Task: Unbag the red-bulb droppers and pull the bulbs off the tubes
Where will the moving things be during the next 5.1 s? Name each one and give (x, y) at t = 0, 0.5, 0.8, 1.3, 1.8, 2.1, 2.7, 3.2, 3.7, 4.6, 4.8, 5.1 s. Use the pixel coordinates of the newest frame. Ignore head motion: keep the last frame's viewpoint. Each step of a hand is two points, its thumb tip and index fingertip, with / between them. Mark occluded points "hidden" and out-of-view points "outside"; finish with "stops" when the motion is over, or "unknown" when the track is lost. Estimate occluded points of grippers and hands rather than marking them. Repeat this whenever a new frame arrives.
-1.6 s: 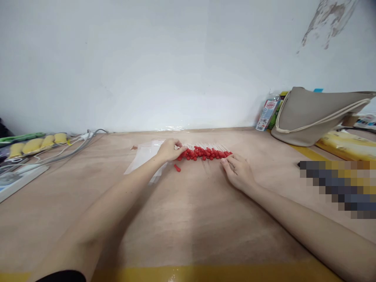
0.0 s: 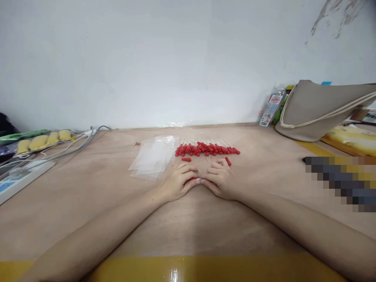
red rubber bulb: (193, 179) (195, 183) (189, 176) (180, 167) (173, 159) stops
clear dropper tube: (201, 181) (201, 182) (201, 183) (215, 173) (214, 159) hidden hidden hidden hidden hidden hidden hidden
red rubber bulb: hidden hidden hidden hidden hidden hidden (182, 144) (190, 179) (190, 179) (192, 185) (186, 177) (178, 167)
clear dropper tube: hidden hidden hidden hidden hidden hidden hidden (203, 175) (202, 179) (200, 184) (200, 186) (210, 173)
left hand: (199, 182)/(200, 178) (197, 184)/(196, 186) (196, 184)/(194, 187) (182, 176)/(184, 177) (176, 162)/(176, 157) (179, 157)/(177, 150) (185, 144)/(185, 143) (182, 183)/(188, 178) (194, 188)/(199, 173) (195, 185)/(198, 187) (194, 188)/(198, 190) (182, 173)/(185, 176)
right hand: (202, 181)/(201, 180) (206, 184)/(204, 186) (206, 186)/(200, 182) (220, 174)/(214, 172) (221, 163)/(219, 164) (215, 168)/(215, 168) (212, 171)/(213, 163) (210, 180)/(205, 167) (206, 182)/(200, 179) (206, 187)/(200, 186) (209, 188)/(200, 187) (217, 176)/(210, 172)

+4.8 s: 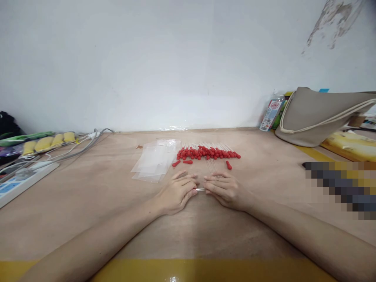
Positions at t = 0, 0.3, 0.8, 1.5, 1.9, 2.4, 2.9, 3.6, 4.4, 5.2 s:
red rubber bulb: (187, 180) (179, 170) (169, 157) (168, 152) (167, 154) hidden hidden hidden hidden hidden
clear dropper tube: (201, 190) (211, 176) (222, 162) hidden hidden hidden hidden hidden hidden hidden
red rubber bulb: hidden hidden hidden hidden hidden (181, 150) (179, 148) (193, 181) (195, 190) (181, 172)
clear dropper tube: hidden hidden hidden hidden hidden hidden (186, 140) (204, 182) (201, 190) (212, 164)
left hand: (196, 191)/(199, 193) (184, 176)/(187, 179) (177, 157)/(173, 155) (176, 153)/(174, 153) (174, 155)/(171, 155) (186, 152)/(183, 152) (178, 151)/(177, 152) (190, 185)/(193, 179) (197, 193)/(200, 194) (180, 170)/(183, 171)
right hand: (210, 191)/(202, 190) (219, 179)/(211, 176) (228, 165)/(226, 165) (215, 172)/(218, 170) (215, 172)/(216, 170) (214, 174)/(215, 167) (216, 172)/(216, 163) (207, 184)/(205, 182) (207, 192)/(203, 191) (221, 170)/(216, 165)

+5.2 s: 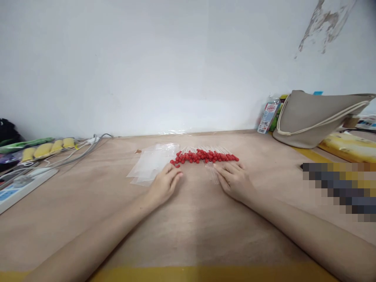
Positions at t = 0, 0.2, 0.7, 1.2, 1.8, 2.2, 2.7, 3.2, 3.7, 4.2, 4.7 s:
red rubber bulb: (180, 176) (178, 173) (172, 166) hidden hidden hidden hidden hidden hidden hidden hidden
red rubber bulb: hidden hidden hidden hidden (177, 151) (179, 174) (191, 185) (193, 190) hidden hidden hidden
clear dropper tube: hidden hidden hidden hidden hidden (191, 171) (200, 185) (199, 190) (199, 193) (201, 195) (212, 166)
left hand: (179, 174)/(182, 175) (166, 158)/(169, 153) (171, 162)/(172, 166) (177, 153)/(175, 154) (176, 151)/(175, 149) (174, 175)/(177, 174) (185, 187)/(190, 184) (195, 192)/(198, 192) (195, 195)/(198, 198) (193, 197)/(197, 198) (169, 158)/(167, 167)
right hand: (220, 173)/(215, 169) (223, 168)/(219, 166) (219, 173)/(216, 172) (212, 180)/(214, 174) (214, 177)/(215, 175) (214, 178)/(214, 161) (204, 187)/(201, 184) (203, 192)/(199, 192) (206, 195)/(202, 194) (210, 197)/(205, 195) (221, 171)/(217, 167)

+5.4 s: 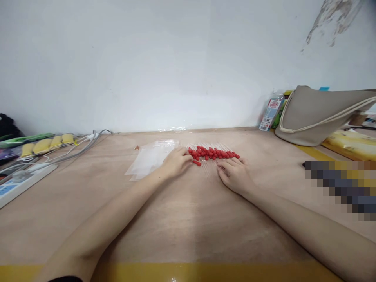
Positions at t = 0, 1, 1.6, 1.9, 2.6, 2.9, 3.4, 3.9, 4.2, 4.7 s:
red rubber bulb: hidden (169, 150) (168, 143) (186, 177) (192, 186) hidden hidden hidden (169, 159) (168, 153)
clear dropper tube: hidden hidden (172, 134) (201, 170) (199, 186) (199, 190) (200, 193) (200, 192) (208, 166) (207, 162)
left hand: (191, 161)/(192, 161) (176, 154)/(172, 153) (169, 147)/(167, 151) (183, 183)/(182, 180) (195, 191)/(198, 181) (196, 191)/(195, 192) (195, 193)/(191, 199) (189, 192)/(188, 198) (171, 162)/(175, 163) (169, 154)/(167, 150)
right hand: (220, 167)/(218, 167) (214, 174)/(218, 171) (216, 172)/(217, 163) (211, 180)/(207, 163) (203, 188)/(199, 184) (203, 192)/(200, 190) (206, 195)/(201, 192) (216, 192)/(206, 189) (216, 171)/(212, 168) (213, 169)/(211, 169)

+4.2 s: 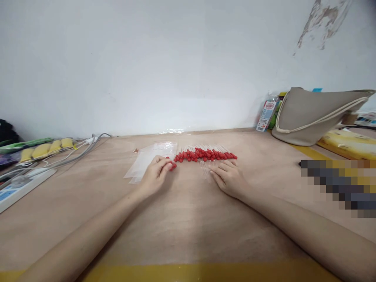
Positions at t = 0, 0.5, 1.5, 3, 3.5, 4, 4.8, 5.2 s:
red rubber bulb: hidden hidden (175, 154) (191, 186) hidden hidden (168, 162) (166, 159)
clear dropper tube: hidden hidden hidden (198, 186) (197, 190) (198, 194) (210, 175) (213, 173)
left hand: (169, 164)/(173, 165) (168, 157)/(166, 152) (183, 154)/(179, 156) (194, 190)/(197, 186) (193, 190)/(193, 195) (193, 196)/(192, 200) (167, 166)/(172, 163) (170, 159)/(169, 160)
right hand: (214, 172)/(210, 169) (211, 170)/(210, 170) (205, 180)/(208, 173) (202, 188)/(199, 186) (201, 193)/(197, 192) (208, 194)/(201, 194) (218, 180)/(209, 173) (219, 177)/(210, 169)

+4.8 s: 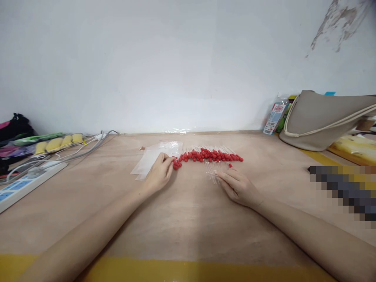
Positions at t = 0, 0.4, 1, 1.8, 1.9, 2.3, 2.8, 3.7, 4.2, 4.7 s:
clear dropper tube: (215, 175) (218, 173) (217, 163) hidden hidden hidden hidden hidden hidden hidden
red rubber bulb: hidden hidden hidden (203, 149) (204, 150) (191, 154) (198, 183) (199, 186) (198, 188) (196, 192)
clear dropper tube: hidden hidden hidden hidden hidden (198, 149) (207, 184) (204, 186) (204, 189) (205, 192)
left hand: (173, 164)/(177, 161) (175, 158)/(175, 159) (175, 159)/(177, 158) (209, 149)/(205, 149) (207, 148)/(204, 149) (189, 158)/(192, 157) (190, 186)/(196, 184) (200, 187)/(201, 188) (199, 190)/(199, 193) (198, 193)/(197, 197)
right hand: (223, 181)/(215, 173) (224, 177)/(216, 169) (225, 166)/(219, 163) (208, 177)/(210, 172) (208, 178)/(209, 169) (216, 170)/(215, 157) (209, 186)/(204, 177) (207, 187)/(206, 187) (209, 189)/(208, 189) (214, 194)/(207, 192)

